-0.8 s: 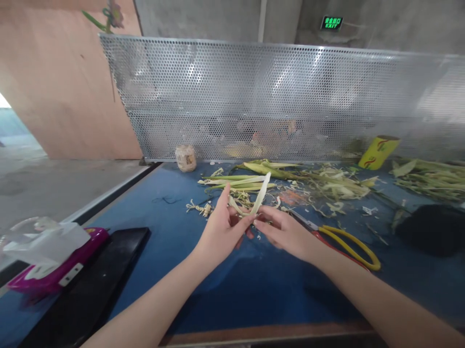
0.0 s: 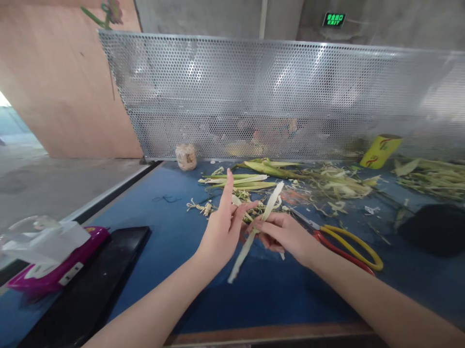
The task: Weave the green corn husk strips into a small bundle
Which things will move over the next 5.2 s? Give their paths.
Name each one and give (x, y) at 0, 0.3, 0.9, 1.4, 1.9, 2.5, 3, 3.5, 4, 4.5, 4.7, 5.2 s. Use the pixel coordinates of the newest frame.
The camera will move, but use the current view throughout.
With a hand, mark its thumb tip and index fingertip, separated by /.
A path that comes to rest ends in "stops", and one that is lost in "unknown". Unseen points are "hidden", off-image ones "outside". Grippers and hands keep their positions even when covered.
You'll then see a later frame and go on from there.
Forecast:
pale green corn husk strips: (257, 225) (266, 214) (265, 220) (260, 219) (264, 220) (250, 218) (250, 220) (258, 218) (261, 219) (259, 219) stops
left hand: (249, 205)/(224, 174) (259, 218)/(230, 183) (267, 227)/(227, 187) (263, 222)/(231, 182) (267, 224)/(237, 184) (257, 219)/(226, 185) (254, 215)/(220, 184) (253, 214)/(225, 181) (255, 214)/(232, 177) (251, 207)/(223, 175) (251, 209)/(227, 178) (262, 224)/(216, 185)
right hand: (252, 219)/(254, 233) (258, 214)/(259, 211) (261, 207)/(256, 219) (262, 215)/(262, 213) (262, 216)/(265, 219) (253, 223)/(261, 235) (264, 223)/(274, 238) (254, 218)/(256, 225) (256, 224)/(254, 226) (257, 217)/(256, 224) (254, 220)/(254, 224) (260, 208)/(260, 221)

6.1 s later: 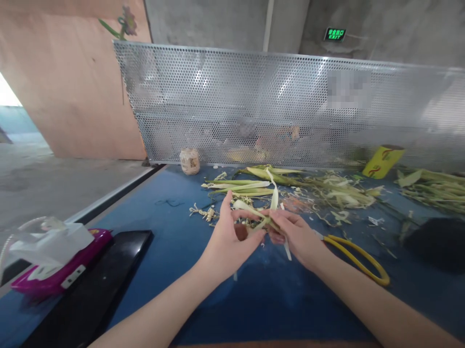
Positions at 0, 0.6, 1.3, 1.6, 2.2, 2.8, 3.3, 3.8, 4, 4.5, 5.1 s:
pale green corn husk strips: (267, 220) (269, 225) (260, 224) (257, 219) (255, 222) (265, 226) (266, 225) (265, 223) (263, 228) stops
left hand: (267, 228)/(231, 190) (271, 231)/(232, 185) (269, 231)/(233, 186) (260, 225)/(231, 185) (258, 215)/(228, 186) (261, 220)/(234, 182) (261, 216)/(232, 180) (265, 230)/(222, 189) (264, 236)/(227, 190) (264, 240)/(233, 198) (263, 224)/(233, 196)
right hand: (269, 211)/(263, 221) (268, 221)/(261, 215) (275, 203)/(265, 215) (258, 224)/(260, 237) (262, 226)/(273, 242) (259, 227)/(260, 237) (259, 230)/(259, 242) (258, 224)/(260, 232) (256, 227)/(260, 235) (258, 221)/(264, 233) (262, 219)/(252, 220)

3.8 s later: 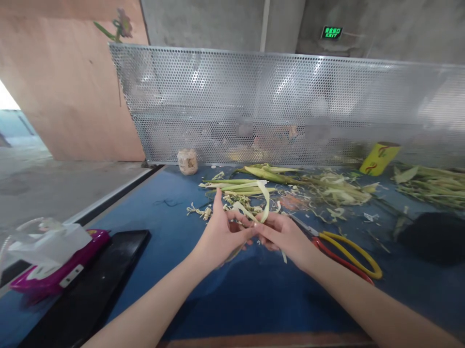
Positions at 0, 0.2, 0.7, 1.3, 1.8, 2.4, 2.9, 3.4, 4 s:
pale green corn husk strips: (259, 221) (258, 226) (257, 225) (257, 227) (257, 234) (249, 224) (250, 218) (255, 218) (248, 216)
left hand: (259, 228)/(218, 189) (259, 234)/(223, 189) (258, 238)/(229, 198) (257, 223)/(229, 195) (265, 235)/(230, 201) (250, 218)/(217, 194) (250, 219)/(216, 185) (253, 220)/(221, 182) (244, 221)/(222, 181)
right hand: (252, 223)/(255, 231) (251, 226)/(256, 233) (253, 220)/(259, 232) (257, 217)/(247, 218) (257, 218)/(248, 226) (254, 234)/(246, 240) (260, 219)/(251, 216) (255, 216)/(257, 212) (255, 234)/(251, 239)

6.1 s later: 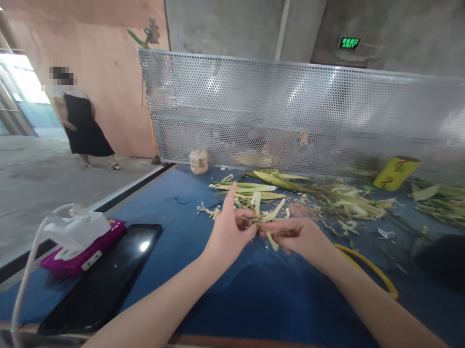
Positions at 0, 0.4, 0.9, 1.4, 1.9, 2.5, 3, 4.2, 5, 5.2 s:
pale green corn husk strips: (261, 221) (260, 225) (264, 226) (266, 230) (269, 233) (260, 227) (263, 230) (265, 234) stops
left hand: (258, 223)/(232, 185) (256, 229)/(233, 187) (262, 233)/(240, 190) (270, 241)/(249, 194) (272, 239)/(249, 195) (261, 226)/(239, 193) (262, 221)/(239, 200) (266, 227)/(243, 199) (263, 226)/(242, 202) (263, 226)/(243, 205)
right hand: (273, 240)/(256, 226) (271, 237)/(256, 235) (273, 228)/(267, 229) (270, 226)/(264, 210) (279, 215)/(275, 199) (271, 234)/(267, 219) (275, 233)/(273, 237) (270, 231)/(268, 236) (270, 238)/(257, 237) (268, 236)/(261, 236)

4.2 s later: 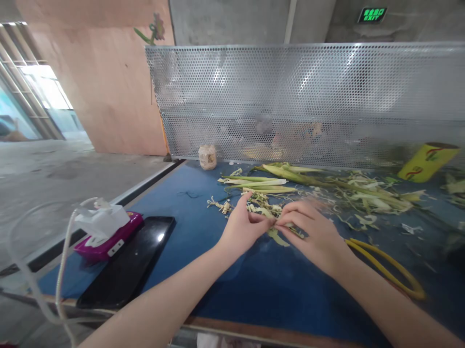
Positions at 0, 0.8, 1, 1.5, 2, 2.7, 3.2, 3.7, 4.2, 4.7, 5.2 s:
pale green corn husk strips: (275, 227) (272, 226) (273, 228) (266, 215) (263, 208) (271, 215) (280, 220) (280, 222) (279, 223) (275, 221) (273, 219)
left hand: (276, 220)/(252, 192) (273, 219)/(251, 195) (273, 219)/(252, 198) (259, 204)/(256, 198) (257, 199)/(252, 193) (273, 210)/(258, 188) (285, 222)/(271, 197) (285, 224)/(266, 193) (281, 215)/(252, 180) (279, 228)/(259, 178) (282, 224)/(253, 180)
right hand: (280, 224)/(278, 228) (280, 231)/(267, 229) (278, 229)/(271, 229) (264, 234)/(265, 236) (266, 236)/(274, 257) (277, 226)/(290, 247) (278, 216)/(289, 224) (277, 212)/(277, 214) (269, 228)/(267, 223) (283, 245)/(271, 204) (276, 223)/(269, 222)

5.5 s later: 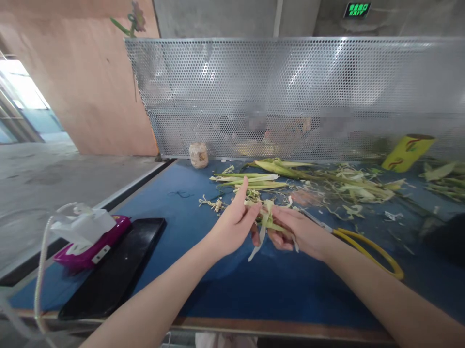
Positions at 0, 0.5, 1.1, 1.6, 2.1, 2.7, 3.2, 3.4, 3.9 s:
left hand: (264, 206)/(250, 180) (260, 208)/(250, 177) (269, 228)/(245, 178) (275, 233)/(247, 181) (270, 216)/(236, 174) (269, 213)/(250, 188) (269, 213)/(244, 182) (266, 209)/(246, 182) (265, 208)/(242, 182)
right hand: (268, 206)/(266, 223) (261, 215)/(273, 227) (262, 224)/(264, 218) (269, 206)/(270, 214) (270, 208)/(268, 221) (272, 206)/(270, 210) (271, 203)/(266, 209) (268, 209)/(263, 213) (260, 220)/(263, 232)

